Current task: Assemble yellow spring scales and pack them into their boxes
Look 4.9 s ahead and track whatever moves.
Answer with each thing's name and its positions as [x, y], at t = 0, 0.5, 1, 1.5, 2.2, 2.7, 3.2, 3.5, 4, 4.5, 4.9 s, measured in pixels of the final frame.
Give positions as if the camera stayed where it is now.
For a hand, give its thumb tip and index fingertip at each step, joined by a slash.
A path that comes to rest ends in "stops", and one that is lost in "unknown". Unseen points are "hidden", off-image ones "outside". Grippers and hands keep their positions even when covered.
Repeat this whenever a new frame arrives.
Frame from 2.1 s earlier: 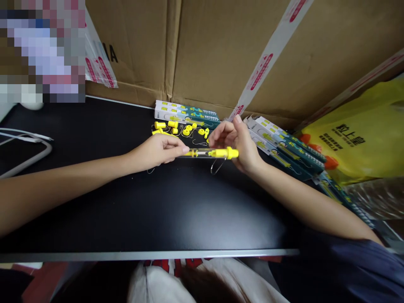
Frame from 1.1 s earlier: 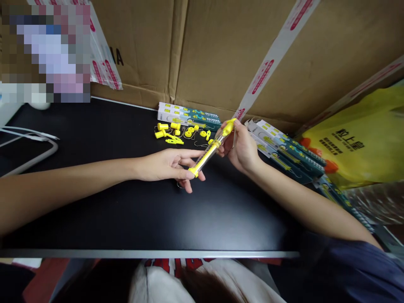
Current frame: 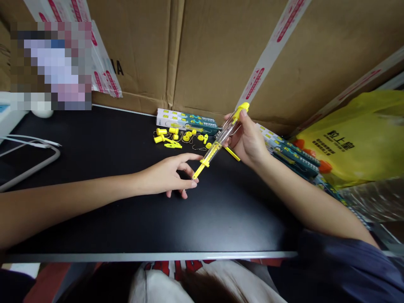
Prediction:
assembled yellow spring scale: [220, 141] [220, 143] [217, 147] [219, 145] [194, 136] [196, 134] [190, 141] [186, 152] [183, 172] [174, 175] [163, 157]
long white and teal box: hidden hidden hidden hidden hidden [266, 147] [229, 168] [229, 164] [234, 167] [234, 167] [231, 164]
left hand: [200, 185]/[203, 158] [200, 196]/[206, 169] [196, 202]/[205, 173] [200, 201]/[207, 175] [181, 146]/[179, 150] [181, 145]/[180, 148] [169, 151]/[174, 150] [165, 158]/[170, 154] [167, 170]/[168, 166] [179, 179]/[191, 167] [174, 164]/[178, 148]
right hand: [245, 105]/[225, 117] [244, 106]/[223, 118] [239, 108]/[220, 122] [239, 107]/[222, 121] [251, 105]/[249, 107] [254, 137]/[261, 131] [212, 173]/[205, 165] [201, 163]/[205, 151] [197, 183]/[202, 172] [197, 186]/[196, 175] [197, 165]/[196, 153]

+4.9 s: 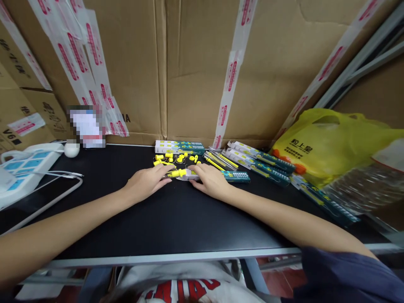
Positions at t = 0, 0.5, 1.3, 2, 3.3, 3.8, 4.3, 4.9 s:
assembled yellow spring scale: [162, 176] [165, 188] [167, 193] [168, 188] [174, 183] [176, 180] [178, 183] [183, 178]
left hand: [170, 180]/[173, 168] [175, 194]/[178, 186] [175, 199]/[181, 189] [174, 194]/[181, 184] [169, 188]/[177, 182] [160, 182]/[162, 176] [172, 188]/[177, 179] [168, 181]/[163, 174]
right hand: [191, 180]/[188, 171] [191, 185]/[179, 180] [184, 198]/[188, 175] [187, 189]/[187, 175] [186, 190]/[183, 175] [186, 187]/[188, 178] [185, 191]/[184, 181] [187, 185]/[187, 175]

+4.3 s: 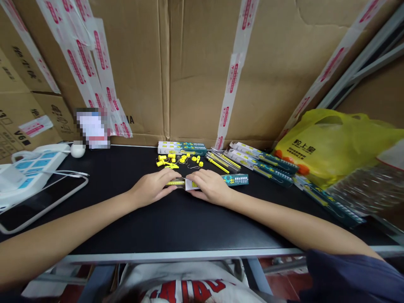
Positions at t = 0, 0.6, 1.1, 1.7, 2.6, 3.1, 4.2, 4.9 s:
long white and teal box: [217, 181] [220, 179] [215, 184] [219, 181] [219, 181] [218, 183] [211, 186] [184, 165]
left hand: [175, 187]/[180, 178] [171, 181]/[166, 173] [181, 197]/[175, 188] [180, 193]/[172, 186] [178, 186]/[180, 188] [180, 186]/[182, 187] [179, 187]/[177, 194] [155, 161]/[157, 165]
right hand: [188, 190]/[187, 180] [190, 185]/[190, 175] [187, 195]/[185, 181] [190, 185]/[189, 174] [191, 188]/[190, 175] [190, 191]/[187, 178] [185, 199]/[184, 179] [202, 174]/[209, 167]

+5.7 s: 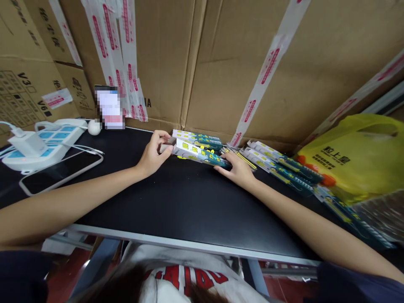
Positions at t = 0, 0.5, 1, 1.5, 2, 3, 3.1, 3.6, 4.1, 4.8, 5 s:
left hand: [172, 148]/[169, 139] [174, 146]/[171, 142] [169, 140]/[176, 138] [168, 141]/[177, 141] [177, 148]/[180, 146] [170, 150]/[179, 144] [170, 149]/[178, 144] [181, 158]/[177, 138] [181, 164]/[175, 137] [178, 153]/[168, 138] [174, 149]/[167, 144]
right hand: [215, 167]/[218, 159] [215, 166]/[219, 158] [215, 168]/[218, 159] [214, 168]/[217, 160] [213, 169]/[216, 161] [213, 170]/[217, 160] [213, 170]/[216, 161] [213, 170]/[218, 160] [216, 168]/[219, 157] [220, 162]/[222, 152] [221, 161]/[223, 152]

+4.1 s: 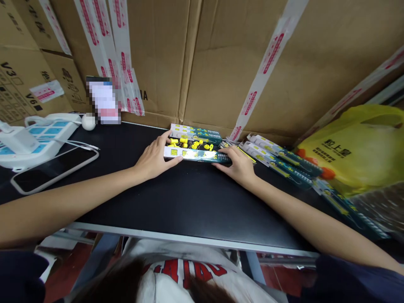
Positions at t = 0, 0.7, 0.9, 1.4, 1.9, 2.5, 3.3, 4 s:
long white and teal box: [196, 155] [197, 145] [199, 144] [201, 140] [194, 124] [197, 125] stops
yellow scale rod: hidden hidden hidden hidden [233, 157] [233, 157] [208, 159] [201, 160]
left hand: [180, 159]/[173, 132] [176, 148]/[165, 132] [172, 144]/[164, 138] [168, 142]/[168, 138] [172, 127]/[173, 125] [187, 146]/[189, 137] [195, 166]/[201, 158] [195, 161]/[198, 156]
right hand: [215, 162]/[218, 151] [220, 156]/[222, 146] [220, 155]/[222, 146] [222, 152]/[224, 143] [211, 131]/[212, 125] [228, 140]/[229, 141] [212, 163]/[214, 163] [208, 164]/[212, 169]

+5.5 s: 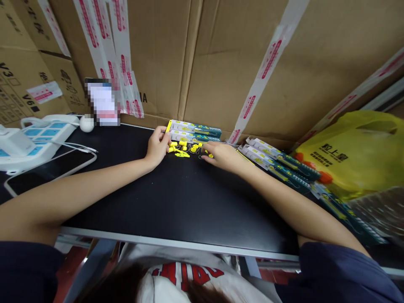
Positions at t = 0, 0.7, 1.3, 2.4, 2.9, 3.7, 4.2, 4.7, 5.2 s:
yellow scale rod: [167, 130] [172, 135] [179, 138] [193, 163] [192, 164] [203, 146] [210, 133] [201, 152] [195, 160]
small yellow end cap: hidden hidden [195, 147] [203, 162] [201, 164] [212, 150] [221, 139] [212, 154] [204, 161]
left hand: [169, 133]/[171, 133] [174, 138]/[174, 139] [180, 142]/[180, 142] [191, 164]/[189, 164] [191, 166]/[191, 166] [192, 163]/[190, 136] [216, 201]/[223, 178] unknown
right hand: [203, 157]/[203, 154] [210, 150]/[209, 150] [195, 150]/[194, 149] [200, 163]/[208, 161] [199, 168]/[205, 161] [213, 147]/[215, 149] [220, 137]/[222, 139] [210, 152]/[210, 153] [202, 162]/[201, 162]

